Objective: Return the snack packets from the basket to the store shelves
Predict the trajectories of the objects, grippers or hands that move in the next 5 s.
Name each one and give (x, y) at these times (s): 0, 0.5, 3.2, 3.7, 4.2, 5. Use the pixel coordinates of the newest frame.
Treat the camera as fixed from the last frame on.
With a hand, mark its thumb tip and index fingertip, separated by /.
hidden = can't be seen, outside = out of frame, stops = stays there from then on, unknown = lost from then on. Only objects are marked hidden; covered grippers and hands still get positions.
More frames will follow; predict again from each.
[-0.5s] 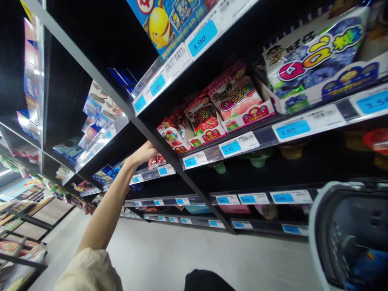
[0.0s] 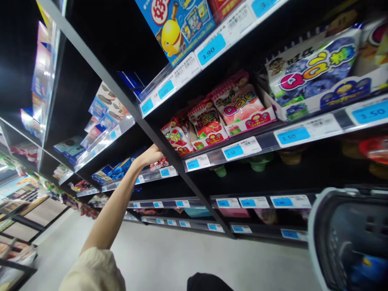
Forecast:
left hand: (168, 154)/(176, 151) (170, 154)/(179, 148) (145, 167)/(139, 173) outside outside outside

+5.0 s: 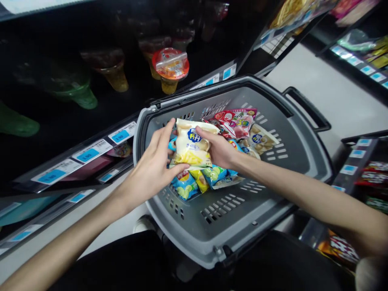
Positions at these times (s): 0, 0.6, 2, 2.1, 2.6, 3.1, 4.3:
cream and yellow snack packet: (193, 144) (196, 143) (196, 152) (189, 142) (181, 152) (179, 143) (187, 136)
left hand: (186, 164)/(178, 119) (176, 161)/(185, 124) (178, 165)/(200, 139) (178, 158)/(185, 131) (169, 138)/(157, 134) (161, 135)/(140, 140) (169, 140)/(157, 136)
right hand: (189, 133)/(180, 136) (196, 118)/(186, 128) (205, 116)/(181, 115) (206, 129)/(182, 125) (195, 139)/(193, 139) (197, 123)/(200, 127) (202, 128)/(200, 127)

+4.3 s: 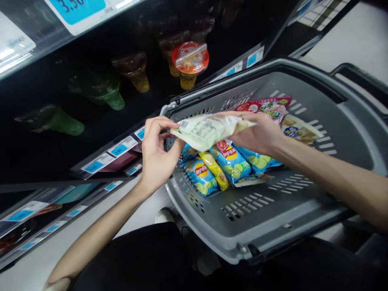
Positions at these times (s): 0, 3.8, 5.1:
cream and yellow snack packet: (209, 129) outside hidden
right hand: (225, 121)/(222, 120) outside (355, 186)/(356, 191)

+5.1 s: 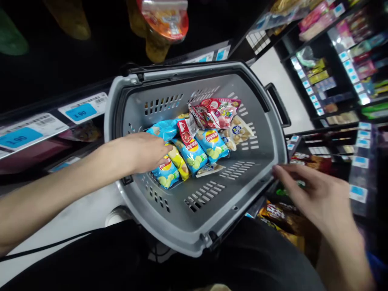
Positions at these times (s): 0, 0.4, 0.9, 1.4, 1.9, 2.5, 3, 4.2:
cream snack packet with blue logo: (209, 170) (204, 168) (191, 132) (190, 125) (191, 124) (191, 124) (194, 110) (191, 126)
left hand: (163, 157)/(163, 154) (170, 160)/(174, 138) (178, 154)/(180, 99) (174, 145)/(172, 101) (173, 143)/(175, 101) (173, 142)/(175, 101) (171, 131)/(187, 110) (176, 152)/(166, 162)
right hand: (273, 174)/(270, 175) (206, 162)/(205, 167) (192, 114)/(198, 129) (212, 98)/(200, 122) (212, 97)/(196, 118) (211, 97)/(197, 118) (219, 87)/(200, 103) (202, 112)/(198, 103)

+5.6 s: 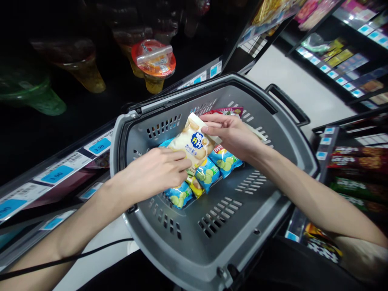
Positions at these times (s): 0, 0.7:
cream snack packet with blue logo: (192, 144) (191, 129)
left hand: (181, 169)/(173, 180) (167, 132)/(178, 121)
right hand: (200, 130)/(196, 119) (208, 118)/(208, 111)

